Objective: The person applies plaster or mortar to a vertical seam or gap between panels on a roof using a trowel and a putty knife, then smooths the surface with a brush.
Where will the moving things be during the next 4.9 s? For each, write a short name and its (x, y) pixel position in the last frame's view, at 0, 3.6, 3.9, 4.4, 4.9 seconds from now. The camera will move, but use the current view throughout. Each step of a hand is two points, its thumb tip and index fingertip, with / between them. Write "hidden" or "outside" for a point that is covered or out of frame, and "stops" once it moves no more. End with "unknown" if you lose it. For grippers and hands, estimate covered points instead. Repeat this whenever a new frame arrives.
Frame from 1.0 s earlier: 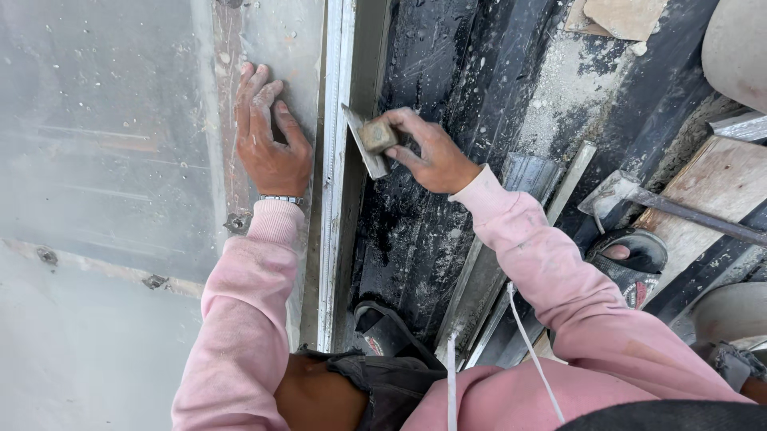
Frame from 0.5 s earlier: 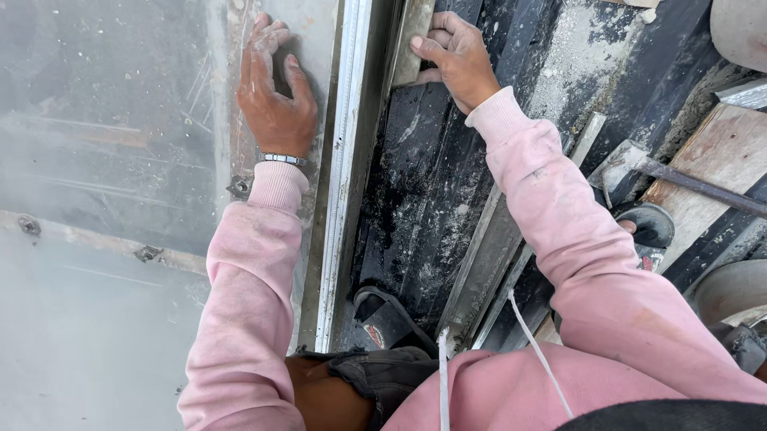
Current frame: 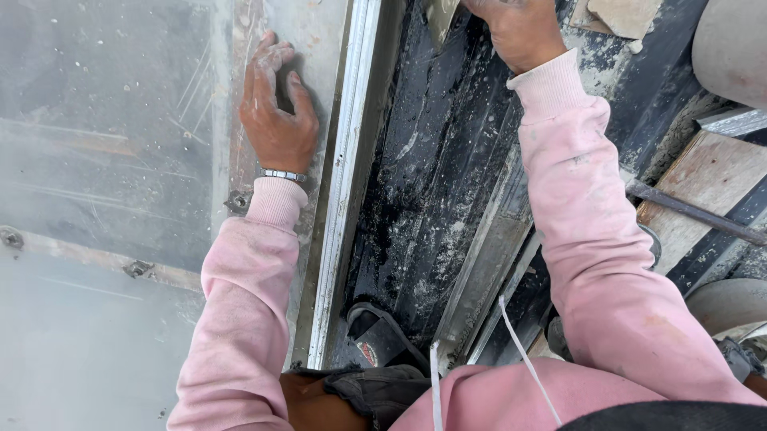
rectangular steel plastering trowel: (441, 18) (469, 248) (590, 246) outside outside
left hand: (289, 77)/(291, 55) (358, 63)/(356, 77) (528, 166)/(580, 175) outside outside
right hand: (462, 7)/outside (474, 267)/(464, 234) (558, 245)/(555, 208) (766, 258)/(722, 222) outside

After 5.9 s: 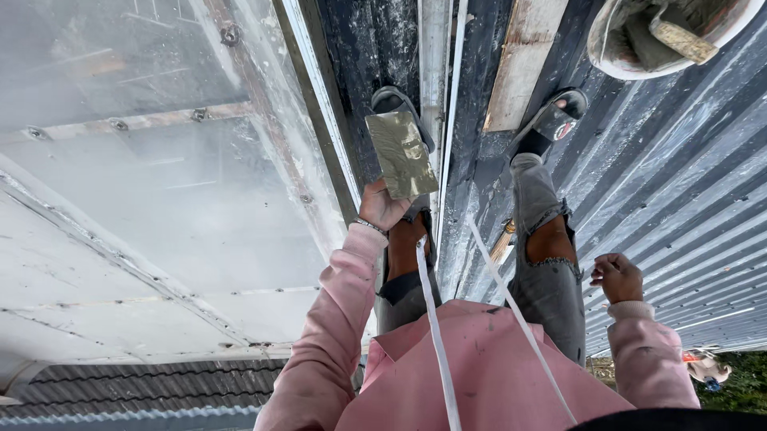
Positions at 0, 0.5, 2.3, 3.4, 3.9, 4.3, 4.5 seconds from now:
rectangular steel plastering trowel: (401, 153) (494, 123) (473, 168) (468, 165) (433, 170) (415, 179) (408, 182)
red-handled paintbrush: hidden hidden hidden outside (309, 56) (317, 114) (318, 90)
left hand: (389, 175)/(404, 162) (481, 147)/(496, 135) (465, 188)/(474, 168) (468, 180)/(468, 164) (436, 183)/(438, 170) (425, 181)/(429, 168) (419, 183)/(424, 169)
right hand: (600, 257)/(594, 257) (606, 169)/(597, 166) outside outside (331, 53)/(327, 47) (354, 112)/(340, 101) (355, 86)/(343, 84)

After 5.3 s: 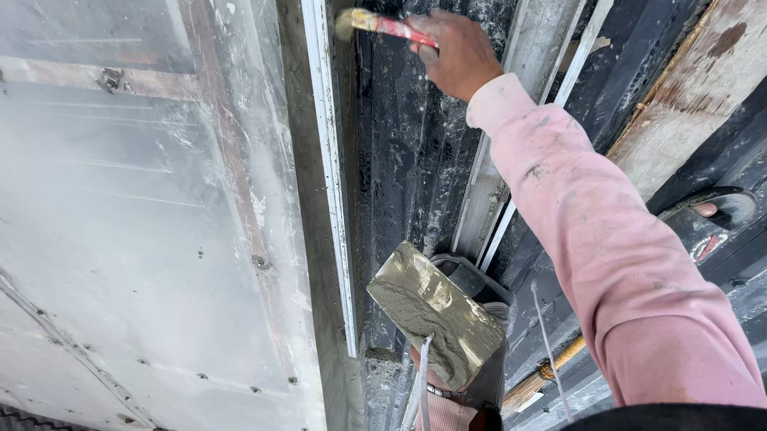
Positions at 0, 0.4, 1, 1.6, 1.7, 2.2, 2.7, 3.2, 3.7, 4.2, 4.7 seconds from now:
rectangular steel plastering trowel: (435, 315) (422, 316) (467, 308) (444, 322) (433, 323) (548, 311) (764, 276) outside outside outside outside
red-handled paintbrush: (381, 24) (374, 247) (349, 252) (369, 251) (422, 236) outside hidden hidden hidden hidden hidden
left hand: (436, 330)/(446, 306) (433, 333)/(446, 307) (431, 337)/(448, 310) (424, 338)/(444, 309) (419, 341)/(441, 312) (533, 337)/(540, 305) (755, 310)/(759, 263) outside outside outside outside
right hand: (423, 54)/(416, 36) (399, 226)/(379, 220) (373, 259)/(353, 238) (388, 251)/(379, 233) (408, 285)/(400, 268) outside outside outside outside outside outside

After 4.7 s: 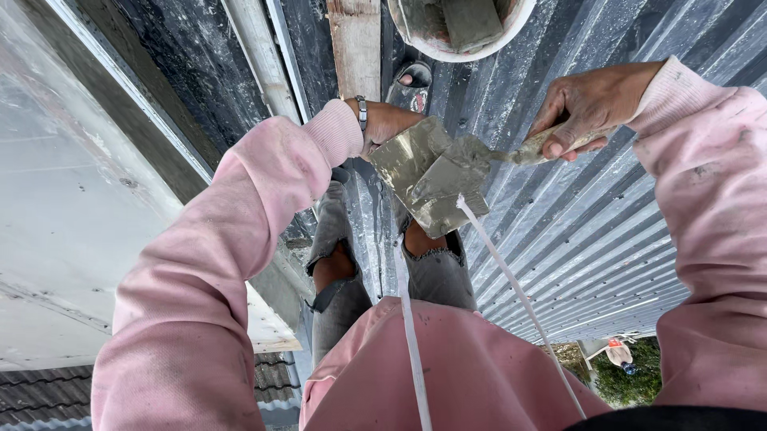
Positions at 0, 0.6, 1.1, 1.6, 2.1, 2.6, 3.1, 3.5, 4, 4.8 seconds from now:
rectangular steel plastering trowel: (422, 171) (400, 135) (404, 131) (421, 99) (425, 56) (414, 85) (387, 40) (345, 42) (273, 85) (272, 120)
pointed trowel with wooden handle: (491, 158) (498, 144) (450, 138) (505, 61) (448, 126) (441, 84) (455, 44) outside (416, 1) outside
left hand: (402, 158)/(424, 139) (385, 108)/(392, 97) (393, 104)/(394, 100) (402, 72)/(410, 86) (399, 63)/(413, 75) (392, 74)/(406, 82) (364, 52)/(379, 54) (318, 55)/(335, 46) (247, 104)/(271, 91) (247, 130)/(268, 117)
right hand: (554, 156)/(549, 160) (468, 154)/(477, 132) (433, 100)/(447, 99) (498, 90)/(513, 73) (438, 169)/(450, 150) (440, 123)/(450, 104) (444, 76)/(461, 59) (446, 20)/outside (402, 25)/(408, 26) (432, 2)/outside

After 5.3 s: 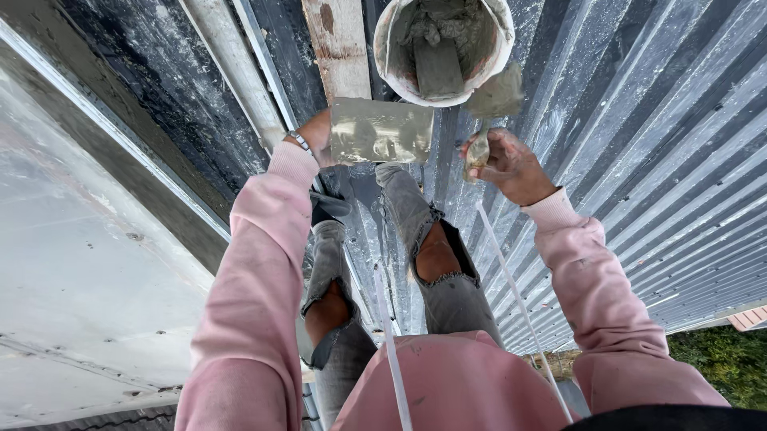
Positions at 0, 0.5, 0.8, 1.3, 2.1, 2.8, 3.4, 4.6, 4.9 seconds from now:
rectangular steel plastering trowel: (381, 132) (431, 169) (405, 149) (350, 197) (189, 262) (165, 192) (107, 144) (80, 147) (85, 125)
pointed trowel with wooden handle: (489, 115) (475, 145) (478, 85) (449, 33) (449, 33) hidden hidden hidden hidden
left hand: (347, 105)/(364, 122) (431, 144)/(433, 153) (398, 126)/(396, 137) (320, 201)/(334, 195) (177, 282)/(192, 262) (52, 260)/(60, 245) outside outside outside
right hand: (473, 168)/(475, 138) (469, 127)/(470, 110) (487, 95)/(491, 73) (484, 96)/(486, 75) (179, 269)/(162, 247) (174, 191)/(163, 185) (115, 148)/(108, 126) (92, 153)/(82, 133) (93, 136)/(82, 110)

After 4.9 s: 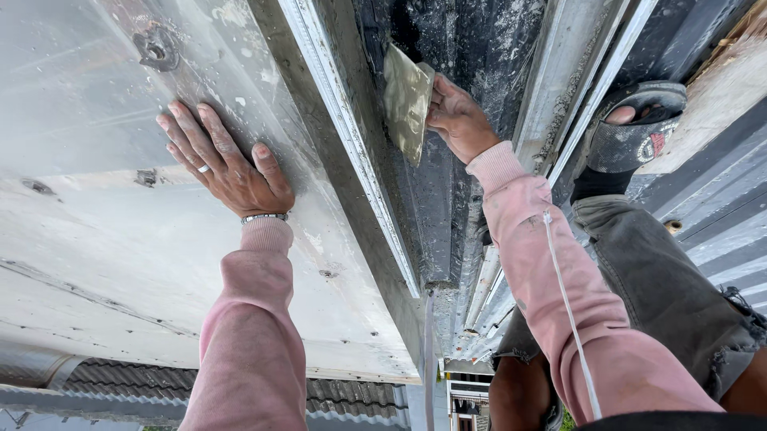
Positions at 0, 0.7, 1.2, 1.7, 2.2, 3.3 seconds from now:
rectangular steel plastering trowel: (407, 103) (402, 60) (398, 139) (368, 37) (421, 76) (393, 112)
left hand: (256, 147)/(201, 106) (262, 146)/(206, 104) (266, 150)/(211, 110) (260, 149)/(208, 108) (267, 153)/(216, 112) (279, 141)/(215, 113)
right hand: (418, 122)/(409, 77) (416, 81)/(406, 38) (416, 149)/(404, 108) (370, 63)/(369, 22) (430, 79)/(430, 41) (396, 122)/(397, 78)

